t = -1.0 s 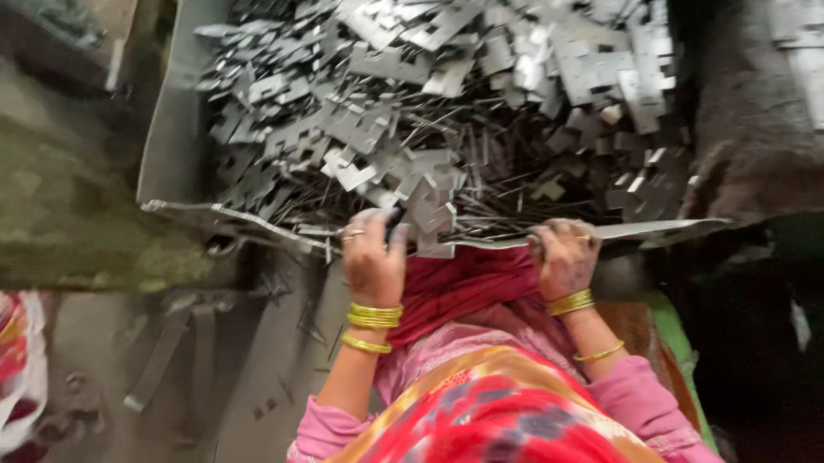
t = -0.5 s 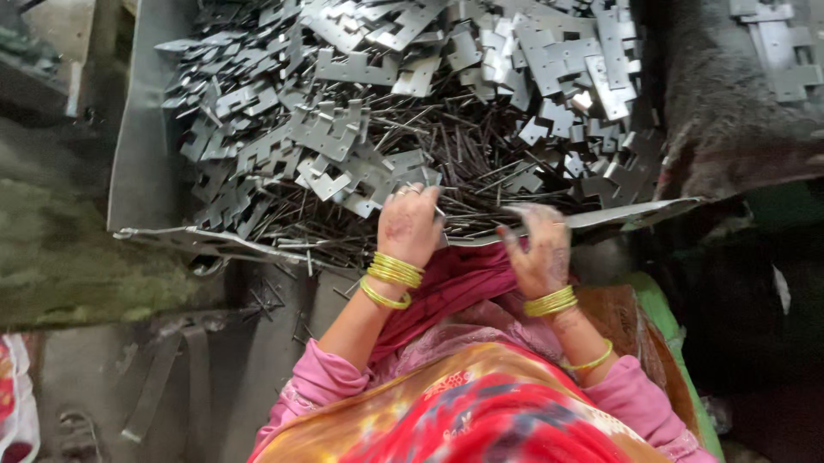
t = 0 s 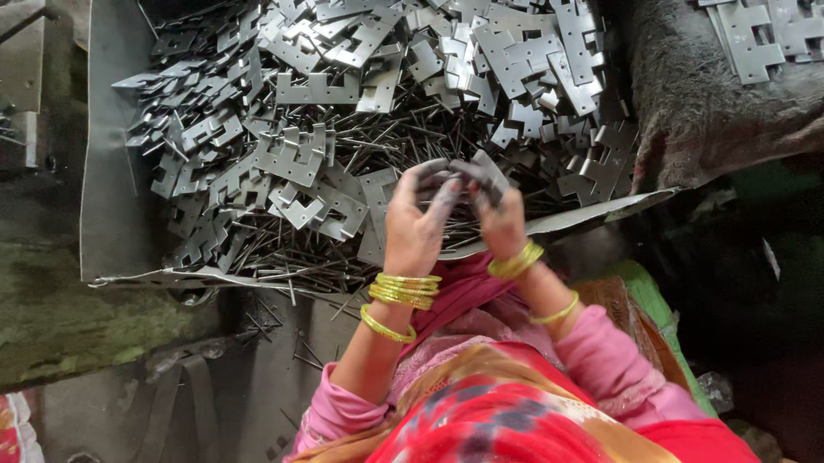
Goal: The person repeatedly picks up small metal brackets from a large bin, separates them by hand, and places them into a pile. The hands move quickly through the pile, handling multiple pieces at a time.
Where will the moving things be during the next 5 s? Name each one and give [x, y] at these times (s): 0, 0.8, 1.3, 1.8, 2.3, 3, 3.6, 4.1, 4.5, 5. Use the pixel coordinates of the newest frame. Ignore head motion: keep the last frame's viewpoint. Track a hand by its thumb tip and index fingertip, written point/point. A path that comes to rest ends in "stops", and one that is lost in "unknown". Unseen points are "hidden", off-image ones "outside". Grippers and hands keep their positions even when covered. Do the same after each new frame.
notched steel hinge leaf: [487, 176] [624, 217] [590, 267] [588, 272] [578, 244] [534, 243] outside [751, 45] stops
notched steel hinge leaf: hidden hidden [507, 162] [558, 199] [553, 269] [525, 242] outside [767, 43] stops
notched steel hinge leaf: [381, 199] [381, 199] [381, 199] [381, 199] [381, 199] [377, 191] [410, 202] [504, 176] [519, 154] [474, 184]
left hand: [449, 186]/[441, 167] [492, 199]/[494, 195] [479, 193]/[479, 196] [525, 183]/[529, 175] [531, 236]/[518, 216] [419, 234]/[394, 208] [400, 204]/[398, 181] [490, 214]/[511, 196] [456, 283]/[460, 269] [442, 269]/[444, 258]
right hand: [466, 192]/[454, 170] [635, 193]/[619, 188] [577, 251]/[569, 236] [583, 253]/[569, 237] [550, 243]/[548, 221] [536, 262]/[541, 233] [657, 17]/[698, 2] [550, 129]/[499, 169] [511, 176]/[501, 148] [487, 182]/[488, 185]

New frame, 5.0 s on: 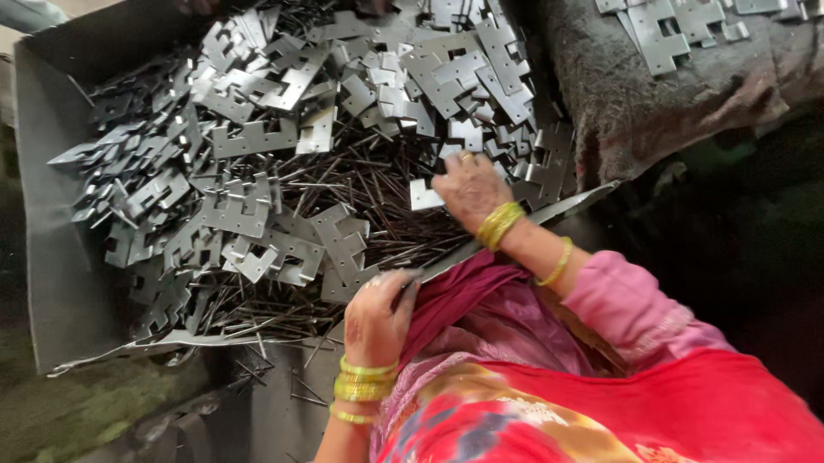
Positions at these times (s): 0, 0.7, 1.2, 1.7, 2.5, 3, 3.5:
notched steel hinge leaf: [435, 192] [591, 205] [505, 255] [476, 236] outside [659, 15] [659, 15]
notched steel hinge leaf: hidden [473, 165] [488, 263] [466, 250] outside [672, 11] [672, 11]
notched steel hinge leaf: [341, 239] [341, 239] [341, 239] [341, 239] [360, 256] [470, 204] [462, 183]
left hand: [416, 285]/[416, 273] [452, 179]/[445, 179] [510, 203]/[510, 187] [454, 258]/[456, 244] [347, 227]/[333, 206] [434, 230]/[429, 216] [409, 264]/[407, 253]
right hand: [448, 186]/[450, 188] [582, 193]/[574, 182] [522, 209]/[483, 215] [483, 222]/[486, 186] outside [475, 185]/[450, 186] [467, 181]/[468, 179]

